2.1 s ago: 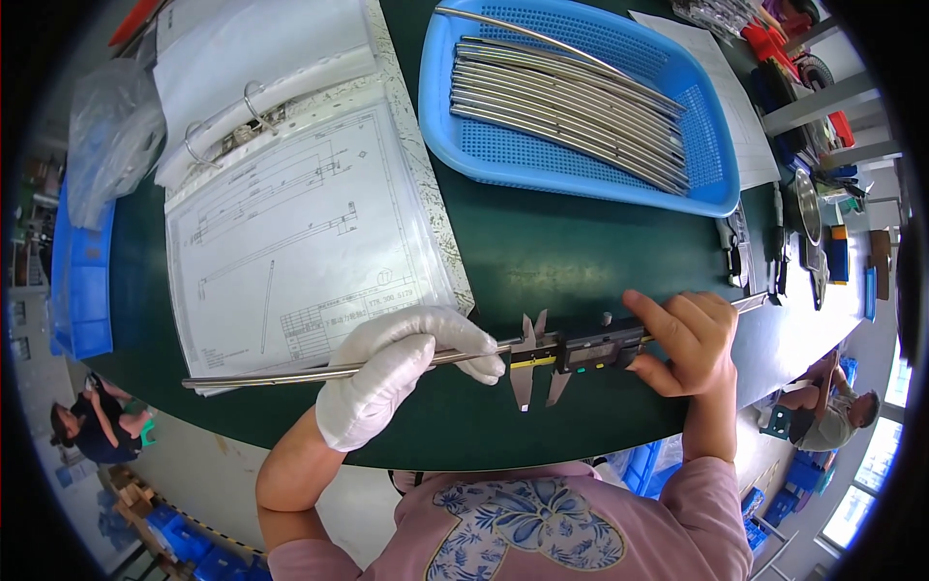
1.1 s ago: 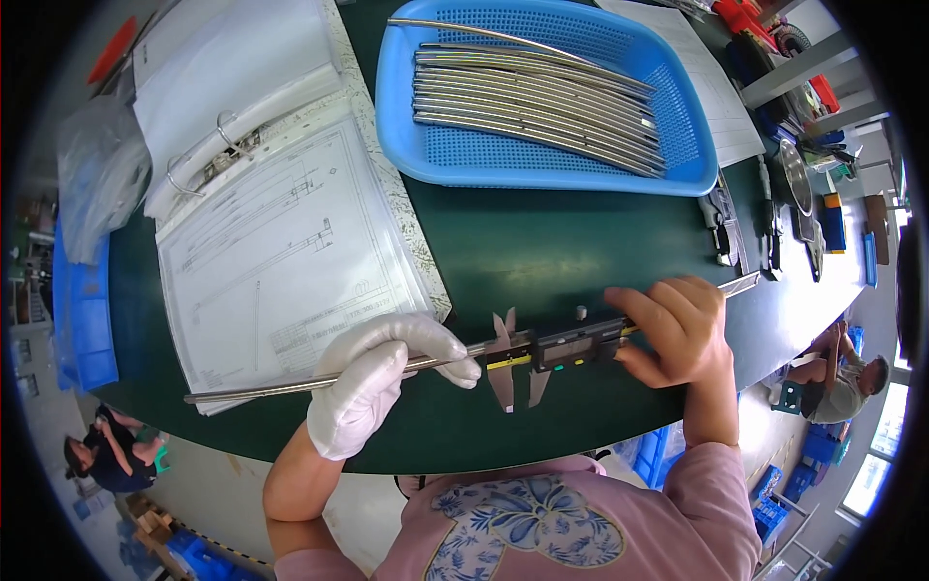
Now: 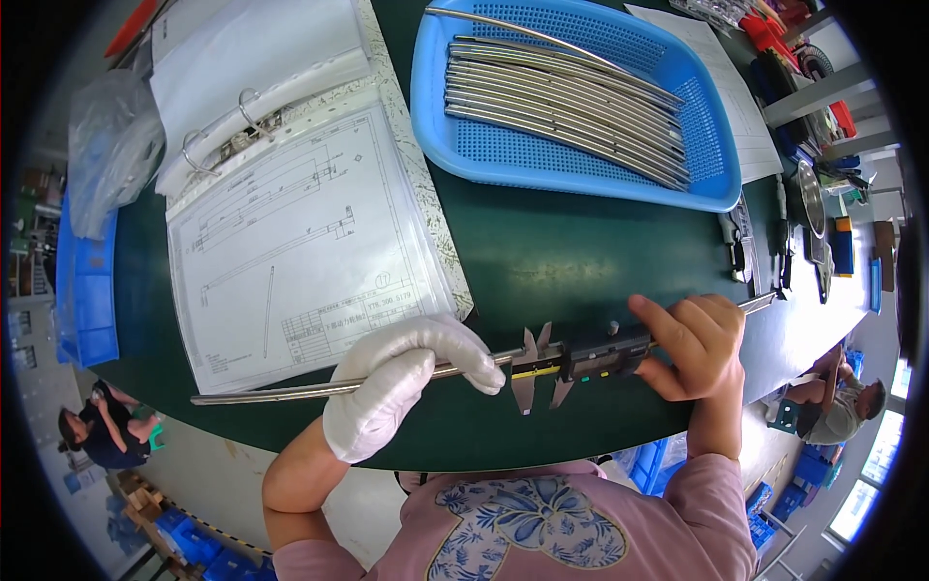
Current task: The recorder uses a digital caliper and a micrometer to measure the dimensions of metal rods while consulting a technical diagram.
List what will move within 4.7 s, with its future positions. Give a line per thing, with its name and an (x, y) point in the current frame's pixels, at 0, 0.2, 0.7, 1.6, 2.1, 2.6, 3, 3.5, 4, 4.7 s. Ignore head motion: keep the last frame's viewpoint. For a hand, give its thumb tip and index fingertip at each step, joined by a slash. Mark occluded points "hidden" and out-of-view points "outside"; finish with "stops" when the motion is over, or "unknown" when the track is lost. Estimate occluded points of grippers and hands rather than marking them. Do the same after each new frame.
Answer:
long steel rod: (356, 385) (356, 386) (360, 385) (368, 388) (371, 396) (370, 416) (371, 419) (377, 414) (380, 368) (422, 360)
digital caliper: (631, 346) (632, 347) (632, 350) (640, 349) (643, 347) (642, 352) (645, 355) (645, 357) (654, 311) (617, 384)
left hand: (428, 351)/(480, 373) (432, 355)/(481, 373) (434, 359)/(482, 376) (432, 361)/(467, 369) (441, 372)/(477, 383) (450, 389)/(481, 405) (459, 385)/(485, 410) (446, 385)/(481, 405) (468, 329)/(509, 342) (531, 367)/(561, 370)
right hand: (630, 360)/(641, 297) (630, 361)/(643, 301) (628, 362)/(652, 310) (647, 352)/(654, 305) (644, 348)/(656, 302) (641, 356)/(652, 306) (642, 359)/(661, 309) (636, 361)/(655, 311) (655, 340)/(660, 285) (605, 357)/(605, 352)

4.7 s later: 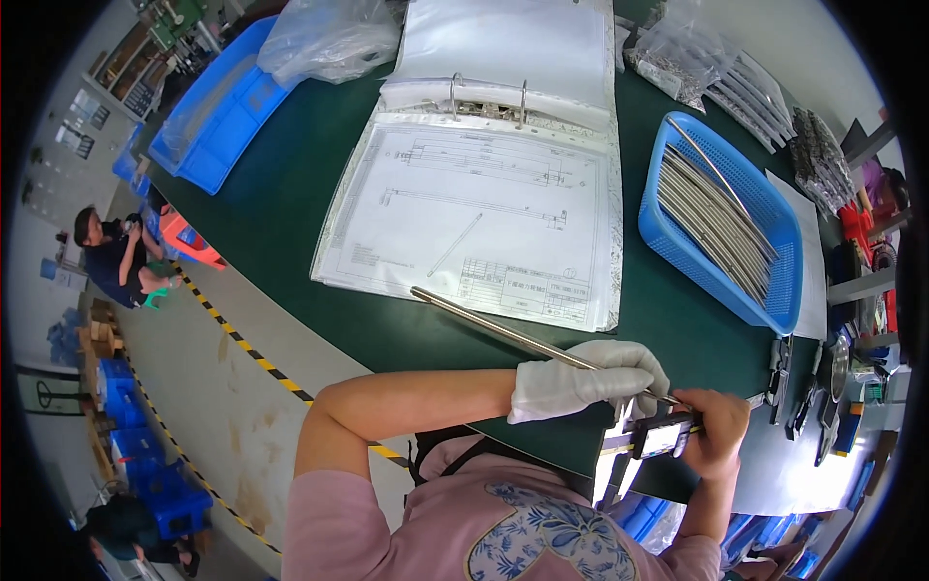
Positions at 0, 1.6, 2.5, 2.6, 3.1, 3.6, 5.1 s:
long steel rod: (552, 352) (530, 329) (538, 341) (537, 347) (540, 354) (538, 357) (421, 288)
digital caliper: (679, 427) (706, 391) (698, 408) (700, 407) (700, 410) (701, 411) (715, 391)
left hand: (651, 376)/(658, 394) (586, 352)/(591, 349) (594, 363)/(589, 360) (591, 371)/(587, 364) (593, 379)/(594, 367) (590, 383)/(594, 371) (325, 218)/(380, 302)
right hand: (676, 406)/(683, 397) (696, 411)/(719, 368) (695, 419)/(713, 370) (696, 420)/(715, 372) (695, 419)/(711, 379) (694, 419)/(712, 380) (706, 406)/(729, 367)

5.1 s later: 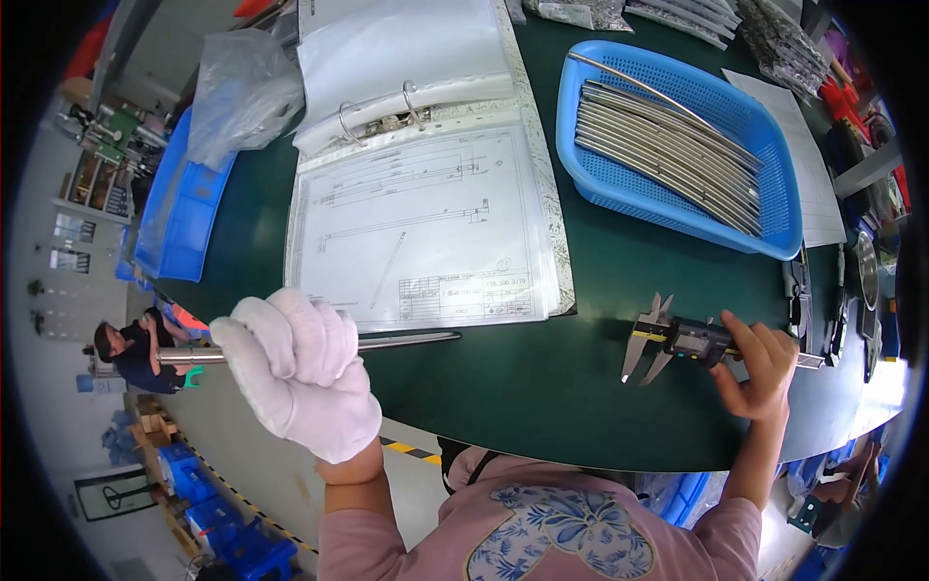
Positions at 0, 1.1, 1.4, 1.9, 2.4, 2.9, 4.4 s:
long steel rod: (308, 347) (468, 287) (473, 287) (531, 310) (522, 294) (522, 314) (474, 295)
digital caliper: (720, 343) (738, 349) (730, 349) (698, 382) (683, 381) (702, 371) (698, 351)
left hand: (212, 323)/(278, 368) (564, 275)/(590, 292) (589, 295)/(595, 296) (626, 337)/(632, 338) (613, 315)/(627, 322) (583, 321)/(623, 321) (513, 274)/(551, 302)
right hand: (713, 362)/(730, 312) (718, 371)/(740, 320) (716, 369)/(738, 317) (683, 372)/(691, 346) (667, 352)/(680, 337) (690, 339)/(697, 332) (698, 369)/(713, 312)

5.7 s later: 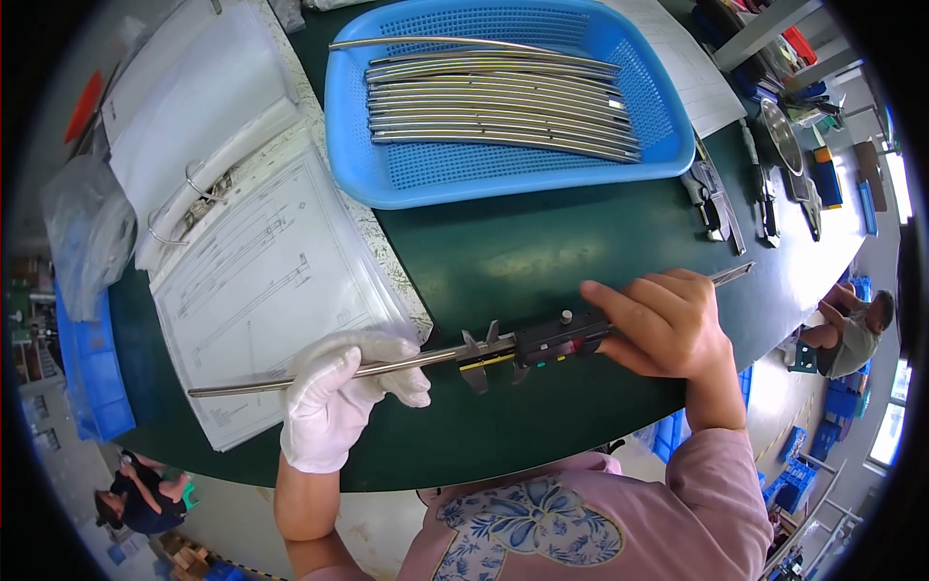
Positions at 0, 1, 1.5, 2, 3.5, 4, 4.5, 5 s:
long steel rod: (328, 378) (367, 394) (375, 422) (389, 457) (394, 467) (399, 460) (324, 447) (304, 456)
digital caliper: (595, 327) (649, 299) (638, 334) (644, 358) (647, 373) (648, 362) (648, 316) (567, 301)
left hand: (337, 346)/(400, 346) (385, 393)/(399, 368) (396, 417)/(395, 411) (411, 456)/(408, 442) (420, 466)/(409, 451) (423, 460)/(415, 447) (361, 436)/(354, 438) (330, 448)/(305, 448)
right hand: (605, 338)/(593, 285) (641, 319)/(657, 244) (637, 344)/(640, 291) (646, 362)/(645, 317) (644, 375)/(657, 333) (643, 365)/(655, 324) (627, 349)/(675, 304) (546, 330)/(592, 301)

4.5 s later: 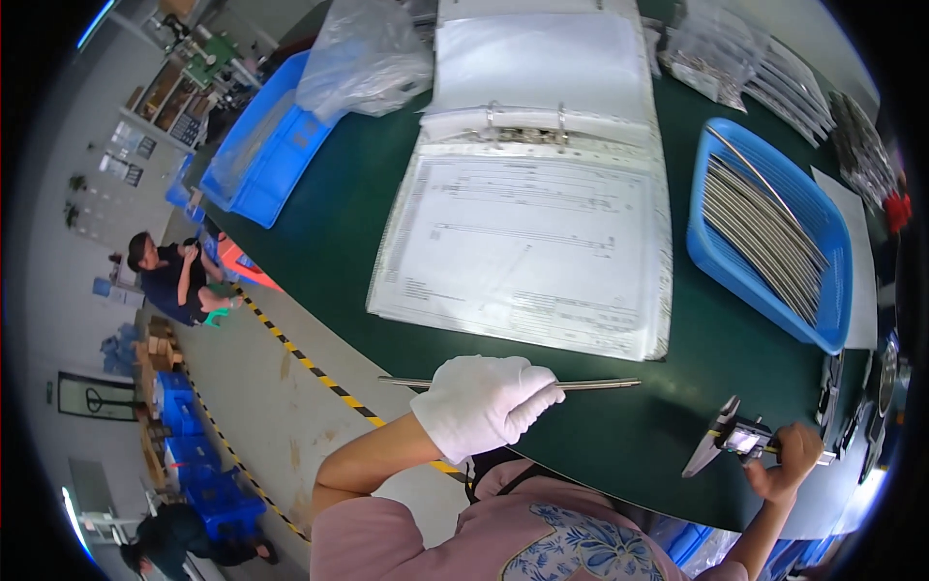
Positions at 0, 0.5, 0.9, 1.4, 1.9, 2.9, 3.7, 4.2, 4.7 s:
long steel rod: (508, 385) (450, 380) (449, 393) stops
digital caliper: (764, 443) (716, 395) (715, 402) stops
left hand: (557, 397)/(538, 396) (483, 391)/(462, 375) (488, 400)/(465, 380) (453, 409)/(472, 378) (455, 403)/(474, 373) (446, 402)/(467, 381) (450, 400)/(469, 382) (454, 405)/(469, 383) (459, 402)/(471, 383)
right hand: (743, 456)/(779, 446) (703, 414)/(735, 414) (697, 420)/(731, 420) (700, 426)/(733, 428) stops

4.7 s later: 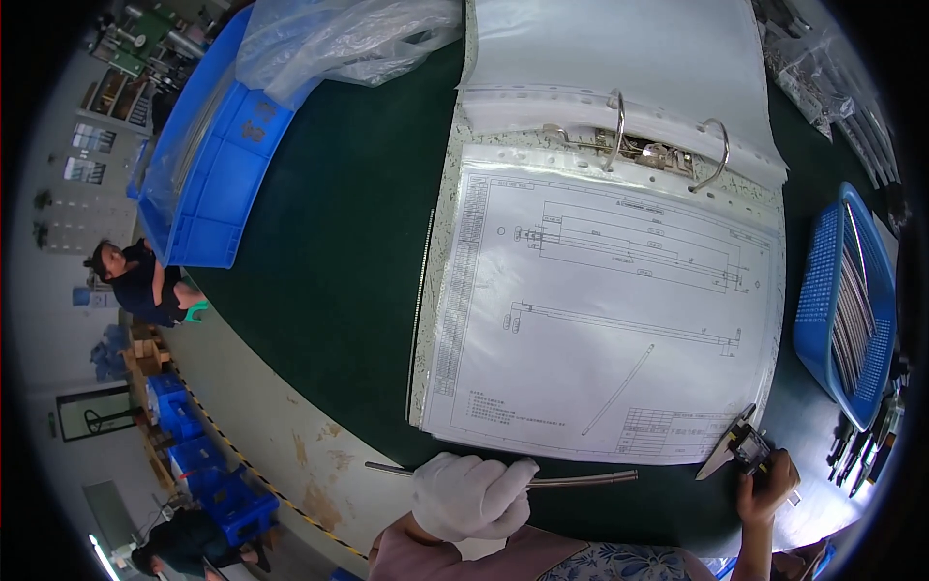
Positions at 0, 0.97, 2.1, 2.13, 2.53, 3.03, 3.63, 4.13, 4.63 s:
long steel rod: (502, 482) (497, 484) (453, 439) (457, 443) (555, 470) (629, 441) (672, 459) (694, 451) (684, 445)
digital caliper: (764, 458) (758, 458) (824, 454) (844, 444) (871, 370) (872, 355) (874, 399) stops
left hand: (512, 483)/(527, 465) (502, 489)/(524, 465) (479, 434)/(468, 410) (483, 437)/(473, 412) (548, 473)/(575, 465) (641, 443)/(675, 424) (685, 478)/(703, 456) (759, 502)/(757, 479) (775, 461)/(755, 496)
right hand: (742, 472)/(765, 464) (739, 474)/(763, 465) (810, 461)/(826, 455) (833, 449)/(844, 445) (871, 369)/(871, 370) (871, 360)/(874, 357) (752, 492)/(762, 475) (781, 479)/(763, 477) (792, 464)/(763, 447)

